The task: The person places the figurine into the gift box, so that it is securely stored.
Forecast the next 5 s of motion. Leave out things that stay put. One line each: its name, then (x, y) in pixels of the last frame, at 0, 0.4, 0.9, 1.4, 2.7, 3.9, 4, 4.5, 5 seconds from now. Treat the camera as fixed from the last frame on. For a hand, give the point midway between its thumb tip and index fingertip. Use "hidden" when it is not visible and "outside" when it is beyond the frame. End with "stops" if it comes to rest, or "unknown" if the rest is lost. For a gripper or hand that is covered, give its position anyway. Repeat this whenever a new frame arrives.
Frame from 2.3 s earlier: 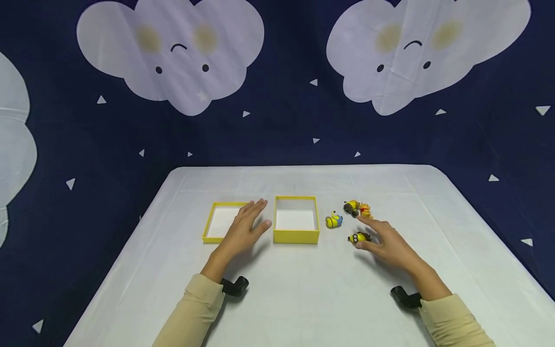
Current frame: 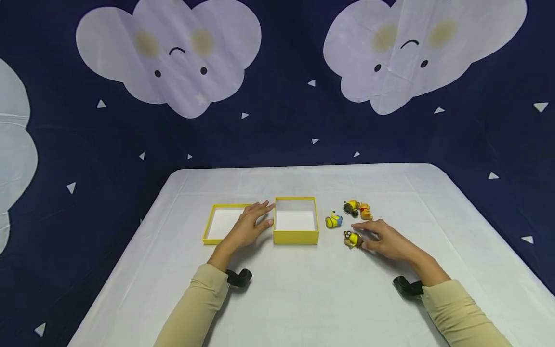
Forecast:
yellow minion figurine in brown outfit: (353, 239) (351, 239) (350, 239) (351, 239) (346, 229) (327, 215) (325, 214) (315, 213) (304, 212)
right hand: (359, 235) (353, 237) (351, 239) (352, 240) (347, 229) (327, 216) (326, 215) (316, 212) (305, 211)

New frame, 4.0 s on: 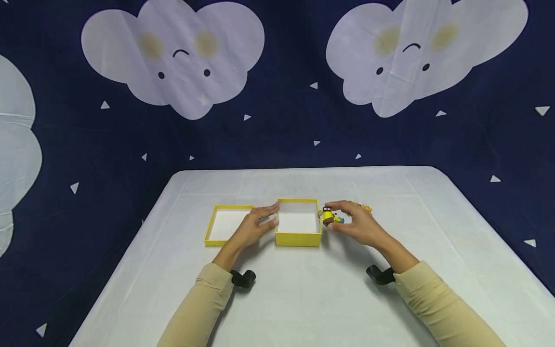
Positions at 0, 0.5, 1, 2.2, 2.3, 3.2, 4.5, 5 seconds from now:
yellow minion figurine in brown outfit: (327, 216) (317, 214) (306, 213) (292, 217) (290, 218) (288, 224) (287, 228) (286, 229)
right hand: (328, 216) (318, 214) (307, 213) (291, 217) (290, 218) (287, 225) stops

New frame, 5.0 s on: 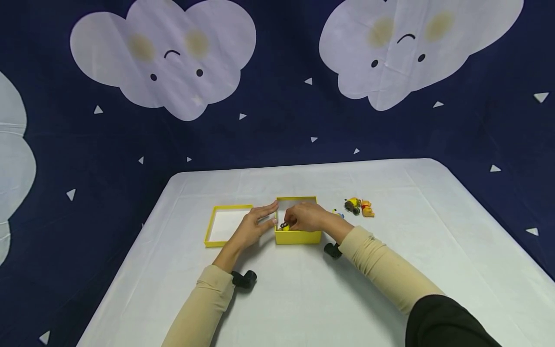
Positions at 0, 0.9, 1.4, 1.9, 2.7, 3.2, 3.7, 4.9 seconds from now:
right hand: (288, 227) (288, 217) (299, 211) (316, 206) (346, 199) (361, 199) (366, 202) (368, 207)

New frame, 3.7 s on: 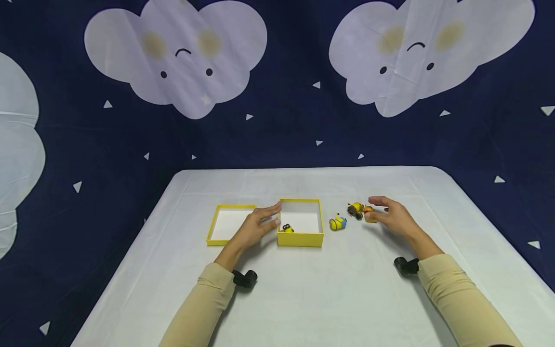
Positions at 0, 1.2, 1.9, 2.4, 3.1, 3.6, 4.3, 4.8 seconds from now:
Winnie the Pooh figurine: (369, 214) (369, 214) (366, 213) (368, 213) (353, 208) (338, 209) (317, 212) (309, 215)
right hand: (369, 207) (371, 212) (367, 212) (369, 210) (353, 207) (339, 208) (316, 211) (309, 215)

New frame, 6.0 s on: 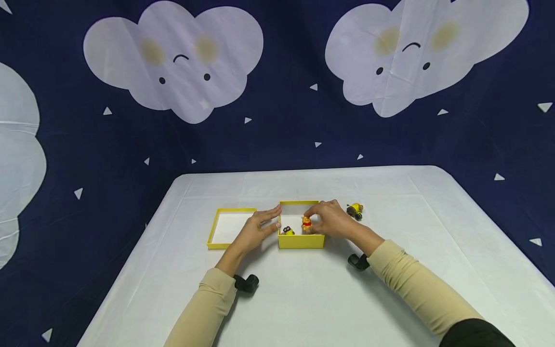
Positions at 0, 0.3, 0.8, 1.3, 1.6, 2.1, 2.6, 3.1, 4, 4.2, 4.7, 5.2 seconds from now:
right hand: (305, 225) (306, 226) (309, 231) (310, 232) (309, 234) (309, 233) (307, 234) (307, 223) (330, 202) (335, 202) (343, 204) (343, 206)

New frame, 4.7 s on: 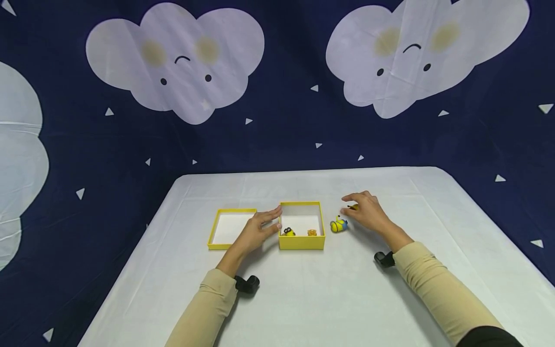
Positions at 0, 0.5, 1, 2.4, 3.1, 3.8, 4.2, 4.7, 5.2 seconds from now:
yellow minion figurine in blue overalls: (339, 226) (339, 226) (337, 229) (330, 237) (333, 240) (335, 242) (336, 241) (338, 237) (336, 225)
right hand: (343, 205) (344, 207) (342, 214) (329, 235) (331, 240) (334, 241) (335, 242) (338, 236) (337, 225)

